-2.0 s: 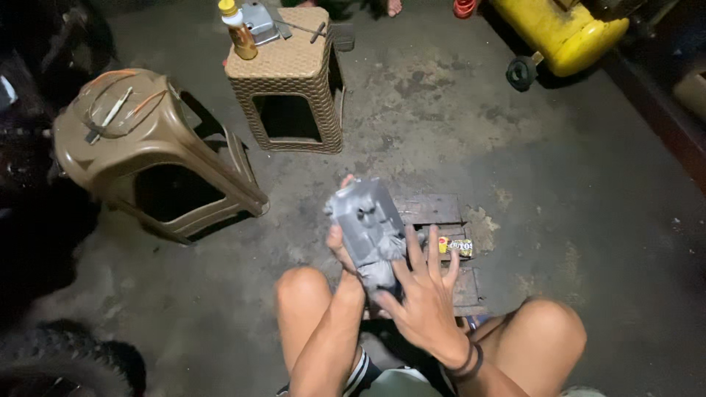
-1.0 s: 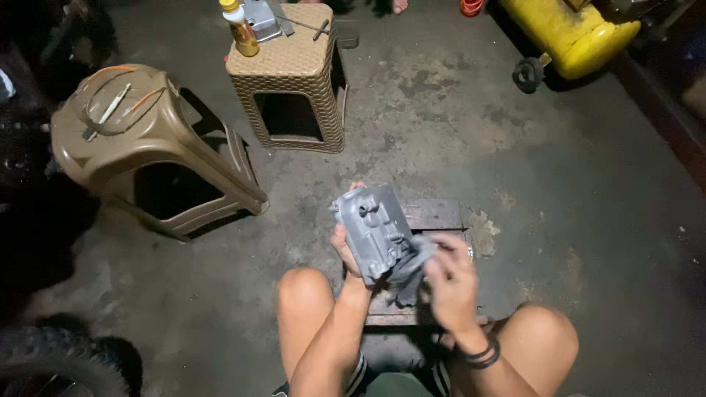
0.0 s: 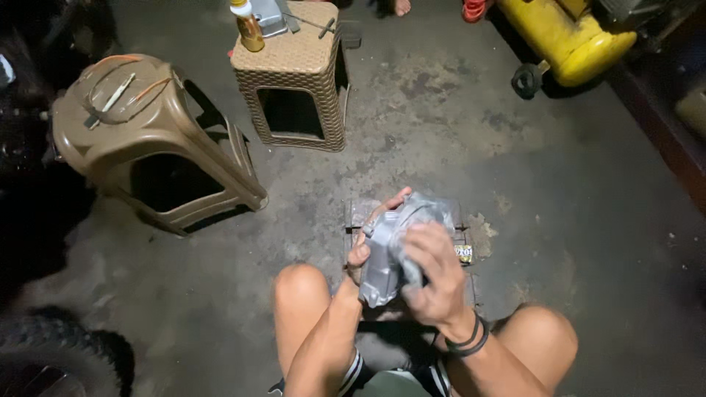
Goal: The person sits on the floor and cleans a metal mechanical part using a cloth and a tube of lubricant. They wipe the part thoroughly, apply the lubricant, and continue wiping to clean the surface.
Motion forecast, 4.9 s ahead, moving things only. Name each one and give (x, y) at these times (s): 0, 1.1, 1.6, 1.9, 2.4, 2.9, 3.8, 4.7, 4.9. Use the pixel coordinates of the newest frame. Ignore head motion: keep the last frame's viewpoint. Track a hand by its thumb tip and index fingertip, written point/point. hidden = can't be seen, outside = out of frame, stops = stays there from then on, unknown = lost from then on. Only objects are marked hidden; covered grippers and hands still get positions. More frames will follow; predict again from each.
silver metal engine cover: (385, 256) (394, 271) (392, 269) (392, 277) (396, 271) (395, 251) (395, 239) (384, 234) (389, 235)
gray cleaning cloth: (425, 226) (429, 247) (428, 227) (421, 234) (426, 226) (423, 225) (506, 226) (415, 259) (418, 264)
left hand: (368, 252)/(400, 202) (384, 273)/(422, 217) (390, 266)/(413, 216) (397, 275)/(419, 218) (402, 279)/(415, 216) (392, 235)/(397, 193) (385, 219)/(375, 192) (369, 220)/(355, 184) (375, 211)/(377, 193)
right hand: (403, 292)/(397, 249) (432, 278)/(427, 237) (411, 277)/(411, 245) (409, 268)/(403, 245) (417, 260)/(417, 232) (414, 240)/(409, 221) (562, 212)/(543, 204) (418, 243)/(422, 223) (415, 243)/(419, 223)

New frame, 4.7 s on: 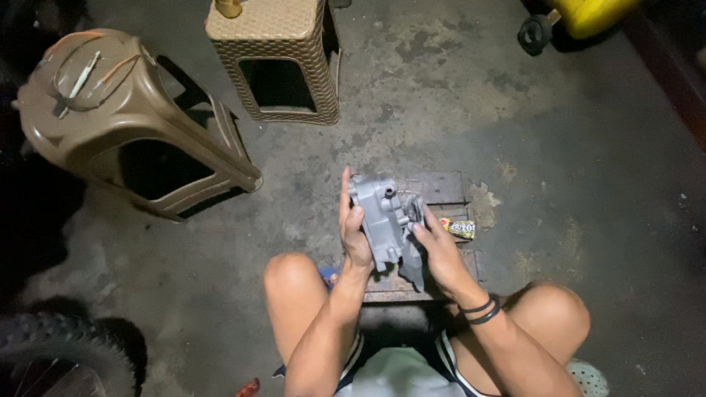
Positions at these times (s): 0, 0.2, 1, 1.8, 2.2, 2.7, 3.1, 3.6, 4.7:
silver metal engine cover: (379, 221) (385, 219) (385, 221) (404, 274) (414, 266) (400, 224) (394, 215) (391, 233) (398, 221)
gray cleaning cloth: (414, 243) (418, 246) (437, 235) (444, 231) (440, 208) (482, 215) (431, 219) (429, 228) (428, 218)
left hand: (363, 207)/(347, 167) (369, 196)/(372, 175) (374, 210)/(403, 208) (374, 266)/(412, 247) (397, 285)/(420, 236) (410, 266)/(394, 197) (409, 254)/(398, 184) (405, 230)/(403, 185) (414, 224)/(400, 192)
right hand: (416, 227)/(420, 204) (414, 226)/(418, 204) (434, 229)/(445, 196) (446, 288)/(445, 213) (440, 266)/(446, 191) (471, 233)/(482, 188) (410, 276)/(411, 231) (437, 197)/(432, 179) (424, 236)/(422, 212)

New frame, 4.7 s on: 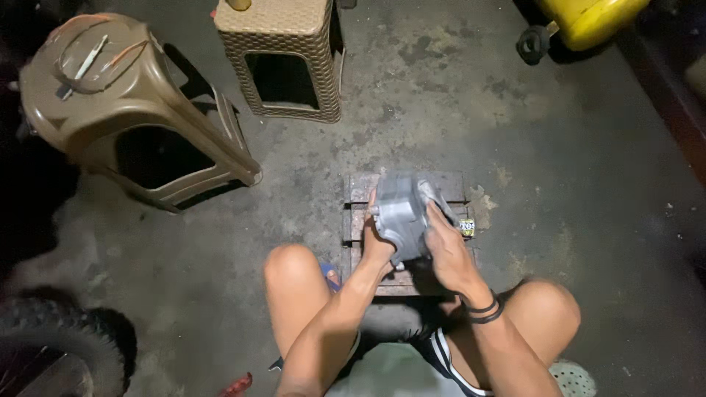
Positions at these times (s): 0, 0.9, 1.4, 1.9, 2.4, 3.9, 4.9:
silver metal engine cover: (402, 216) (389, 204) (387, 203) (375, 202) (364, 202) (395, 221) (398, 220)
gray cleaning cloth: (437, 210) (442, 239) (427, 244) (401, 240) (411, 227) stops
small yellow lubricant tube: (467, 227) (467, 227) (467, 227) (467, 227) (467, 227) (426, 210) (425, 210)
left hand: (417, 220)/(404, 188) (383, 203)/(364, 178) (379, 199)/(365, 175) (361, 195)/(356, 172) (375, 195)/(371, 178) (417, 239)/(396, 211) (405, 233)/(395, 212)
right hand: (428, 231)/(425, 209) (393, 279)/(408, 238) (405, 266)/(405, 244) (412, 261)/(408, 242) (455, 239)/(462, 217) (417, 221)/(421, 207) (414, 215)/(434, 212)

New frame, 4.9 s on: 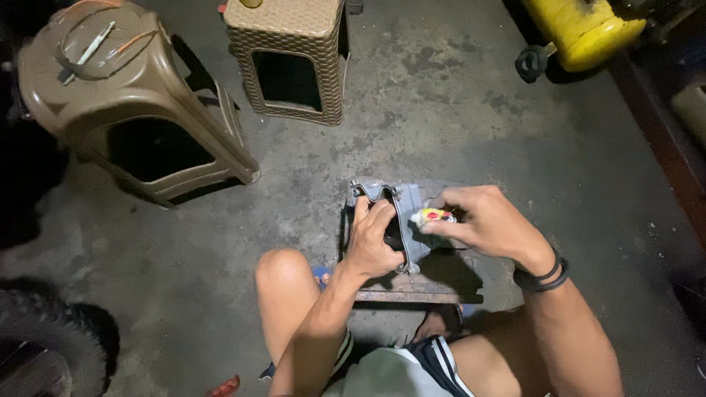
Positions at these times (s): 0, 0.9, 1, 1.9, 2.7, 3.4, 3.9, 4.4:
silver metal engine cover: (404, 226) (392, 214) (394, 215) (408, 224) (415, 229) (415, 229) (411, 221) (410, 222)
small yellow lubricant tube: (435, 217) (441, 218) (438, 221) (430, 202) (432, 200) (447, 198) (441, 227) (436, 232)
left hand: (410, 239)/(401, 218) (412, 234)/(386, 210) (416, 238)/(391, 209) (422, 241)/(405, 212) (427, 246)/(414, 216) (427, 249)/(411, 220) (424, 243)/(407, 213) (421, 239)/(407, 212)
right hand: (423, 222)/(442, 220) (437, 236)/(439, 219) (434, 239)/(435, 223) (463, 192)/(457, 195) (464, 193)/(459, 193) (469, 200)/(475, 196) (461, 226)/(469, 228) (461, 228)/(470, 233)

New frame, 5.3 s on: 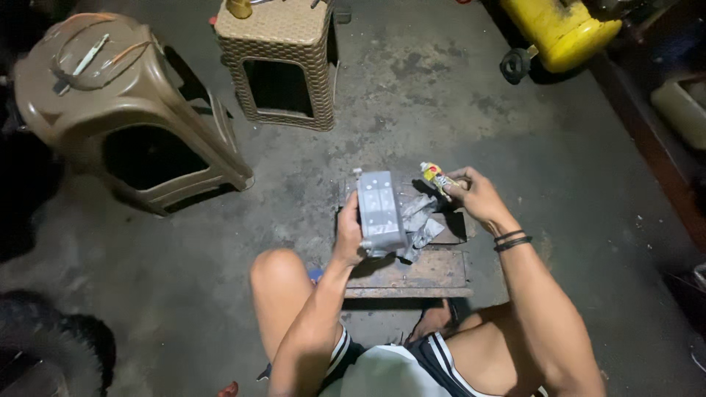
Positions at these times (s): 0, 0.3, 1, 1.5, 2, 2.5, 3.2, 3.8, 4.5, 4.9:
silver metal engine cover: (381, 213) (363, 212) (389, 226) (387, 227) (389, 232) (392, 232) (389, 234) (385, 233) (390, 236) (390, 238)
left hand: (388, 220)/(378, 200) (383, 210)/(378, 200) (402, 231)/(397, 210) (400, 236)/(393, 212) (402, 237)/(400, 214) (399, 237)/(398, 213) (398, 236)/(398, 212) (393, 233)/(393, 202) (400, 251)/(400, 207) (399, 241)/(402, 219)
right hand: (447, 188)/(449, 176) (444, 197)/(447, 188) (424, 241)/(412, 191) (409, 277)/(393, 229) (418, 253)/(405, 209) (441, 254)/(421, 211) (420, 278)/(409, 219) (413, 267)/(406, 223) (401, 291)/(389, 253) (404, 275)/(396, 234)

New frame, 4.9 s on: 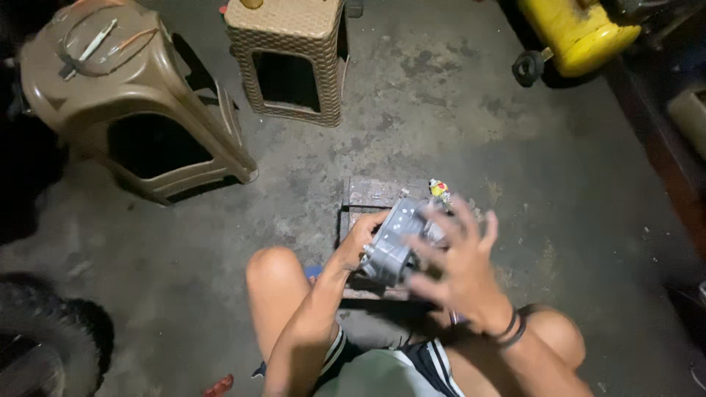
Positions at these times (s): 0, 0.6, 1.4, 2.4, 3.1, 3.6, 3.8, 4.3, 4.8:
silver metal engine cover: (395, 239) (401, 236) (411, 230) stops
left hand: (404, 243)/(408, 220) (404, 243)/(414, 219) (426, 228)/(422, 220) (418, 223)/(412, 227) (417, 218)/(415, 225) (414, 217)/(412, 225) (422, 222)/(415, 228) (423, 226)/(419, 229) (422, 229)/(422, 223)
right hand: (407, 279)/(402, 237) (417, 271)/(410, 232) (423, 272)/(419, 239) (415, 282)/(411, 245) (409, 278)/(402, 249) (419, 264)/(414, 232) (429, 251)/(431, 219) (428, 246)/(429, 213) (427, 248)/(430, 212)

